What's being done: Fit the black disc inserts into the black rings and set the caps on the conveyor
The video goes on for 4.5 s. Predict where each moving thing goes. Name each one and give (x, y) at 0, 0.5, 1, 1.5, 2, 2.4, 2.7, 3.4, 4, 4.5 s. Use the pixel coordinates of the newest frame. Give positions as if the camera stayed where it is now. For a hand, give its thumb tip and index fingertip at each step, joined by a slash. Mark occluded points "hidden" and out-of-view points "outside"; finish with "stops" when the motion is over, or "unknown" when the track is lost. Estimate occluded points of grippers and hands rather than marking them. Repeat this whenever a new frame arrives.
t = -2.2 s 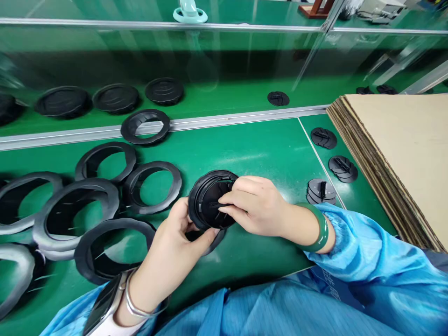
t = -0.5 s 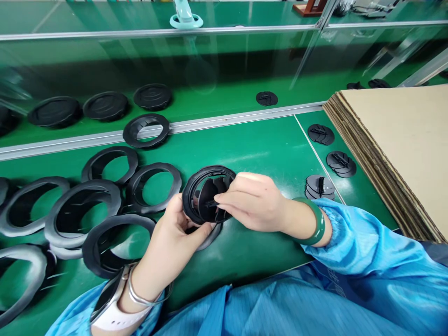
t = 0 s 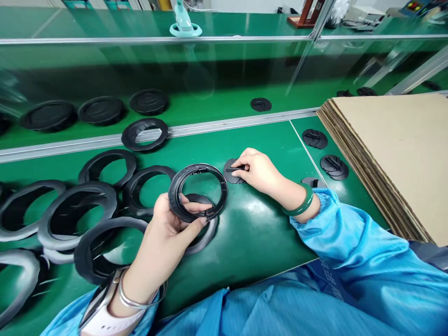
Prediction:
black plastic ring: (198, 193) (204, 197) (206, 199) (206, 201) (207, 200) (208, 202) (208, 200) (213, 206) (212, 211) (220, 189)
black disc insert: (235, 171) (218, 196) (209, 203) (209, 202) (209, 202) (209, 204) (210, 203) (213, 206) (213, 212) (221, 189)
left hand: (207, 216)/(188, 201) (211, 223)/(194, 205) (213, 226)/(196, 202) (216, 225)/(198, 205) (216, 225)/(200, 206) (216, 227)/(199, 209) (215, 226)/(197, 208) (221, 234)/(200, 195) (204, 215)/(202, 202) (178, 219)/(171, 190)
right hand: (234, 172)/(231, 169) (222, 198)/(218, 195) (216, 207)/(210, 203) (216, 204)/(213, 204) (216, 205)/(218, 210) (215, 206)/(216, 207) (217, 204)/(202, 194) (220, 185)/(216, 181) (209, 207)/(216, 192) (216, 193)/(222, 170)

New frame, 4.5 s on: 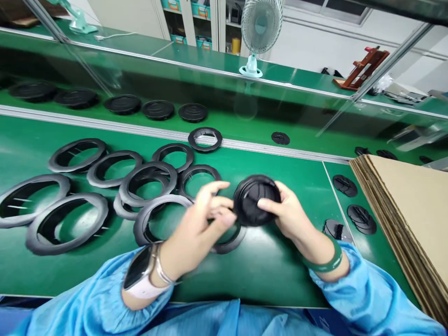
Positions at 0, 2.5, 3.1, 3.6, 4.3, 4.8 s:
black plastic ring: (257, 201) (249, 124) stops
black disc insert: (258, 202) (249, 123) stops
black plastic ring: (223, 230) hidden hidden (242, 208) stops
black disc insert: (280, 138) (267, 146) (249, 196) (244, 209) stops
right hand: (257, 203)/(263, 186) (273, 141)/(273, 142) (255, 198)/(254, 194) (255, 210)/(248, 208) (254, 215)/(244, 211) (250, 214)/(246, 213)

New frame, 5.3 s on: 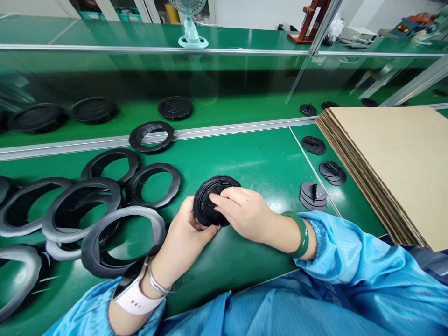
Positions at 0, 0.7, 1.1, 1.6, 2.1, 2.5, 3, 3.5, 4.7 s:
black plastic ring: (217, 202) (213, 201) (215, 206) (210, 215) (202, 190) (209, 168) (200, 98) (202, 109) (202, 109)
black disc insert: (218, 203) (213, 204) (215, 208) (210, 217) (203, 190) (208, 165) (200, 96) (202, 109) (202, 109)
black plastic ring: (153, 186) (153, 186) (153, 186) (153, 186) (153, 186) (214, 210) (221, 219) (205, 191) (218, 201)
black disc insert: (313, 196) (313, 196) (313, 196) (313, 196) (313, 196) (313, 196) (313, 196) (313, 195) (252, 172)
left hand: (221, 223)/(208, 205) (223, 222)/(207, 199) (215, 211)/(209, 198) (214, 211)/(210, 203) (200, 206)/(180, 178) (218, 234)/(235, 214) (211, 244)/(226, 236) (207, 210)/(203, 196) (221, 222)/(209, 212)
right hand: (220, 207)/(210, 199) (223, 198)/(215, 181) (222, 191)/(224, 188) (215, 217)/(216, 195) (231, 174)/(230, 166) (238, 148)/(230, 150) (221, 123)/(217, 113) (315, 197)/(316, 193) (252, 174)/(251, 162)

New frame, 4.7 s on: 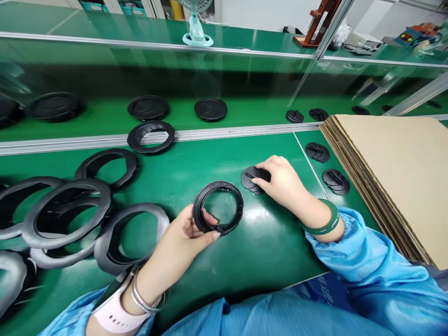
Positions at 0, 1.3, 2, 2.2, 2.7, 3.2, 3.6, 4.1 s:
black disc insert: (255, 178) (222, 211) (224, 212) (224, 213) (221, 212) (224, 213) stops
left hand: (221, 231)/(209, 219) (226, 231)/(211, 212) (221, 234)/(209, 217) (221, 235)/(208, 217) (222, 232)/(209, 209) (224, 233)/(211, 209) stops
right hand: (254, 180)/(254, 168) (226, 215)/(224, 213) (231, 216)/(227, 220) (232, 220)/(228, 223) (227, 217)/(215, 205) (226, 218)/(214, 201) stops

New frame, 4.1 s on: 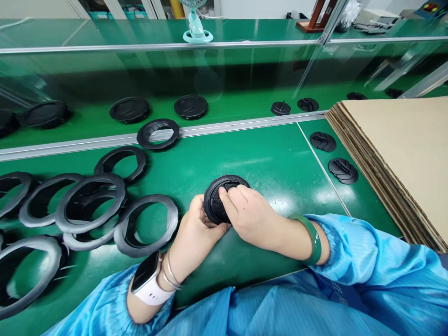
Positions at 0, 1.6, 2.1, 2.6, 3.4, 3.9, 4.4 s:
black plastic ring: (227, 200) (218, 198) (223, 199) (229, 201) (230, 169) (236, 121) (201, 101)
black disc insert: (227, 202) (220, 203) (224, 202) (229, 202) (230, 166) (237, 119) (201, 100)
black plastic ring: (146, 226) (146, 226) (146, 226) (146, 226) (139, 232) (226, 229) (191, 209)
right hand: (229, 206)/(220, 191) (217, 192)/(222, 184) unknown

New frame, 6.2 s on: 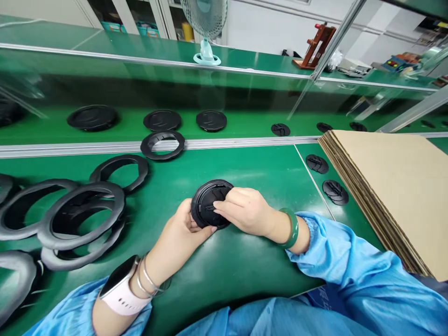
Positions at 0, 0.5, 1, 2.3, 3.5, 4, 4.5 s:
black plastic ring: (214, 204) (214, 205) (211, 204) (212, 207) (232, 116) stops
black disc insert: (215, 205) (216, 207) (213, 205) (213, 208) (231, 114) stops
black plastic ring: (162, 145) (162, 145) (162, 145) (162, 145) (222, 195) (213, 197) (217, 198)
black disc insert: (281, 130) (281, 130) (281, 130) (281, 130) (281, 130) (262, 128) (232, 183)
left hand: (219, 225)/(206, 206) (218, 227)/(207, 209) (218, 225)/(204, 206) (205, 204)/(204, 195) (209, 212)/(216, 208) (215, 213)/(209, 204) (218, 220)/(213, 211)
right hand: (219, 209)/(217, 208) (218, 210)/(218, 211) (218, 208)/(208, 196) (217, 202)/(221, 185) (247, 130)/(242, 117) (263, 128)/(261, 127) (236, 178)/(232, 177)

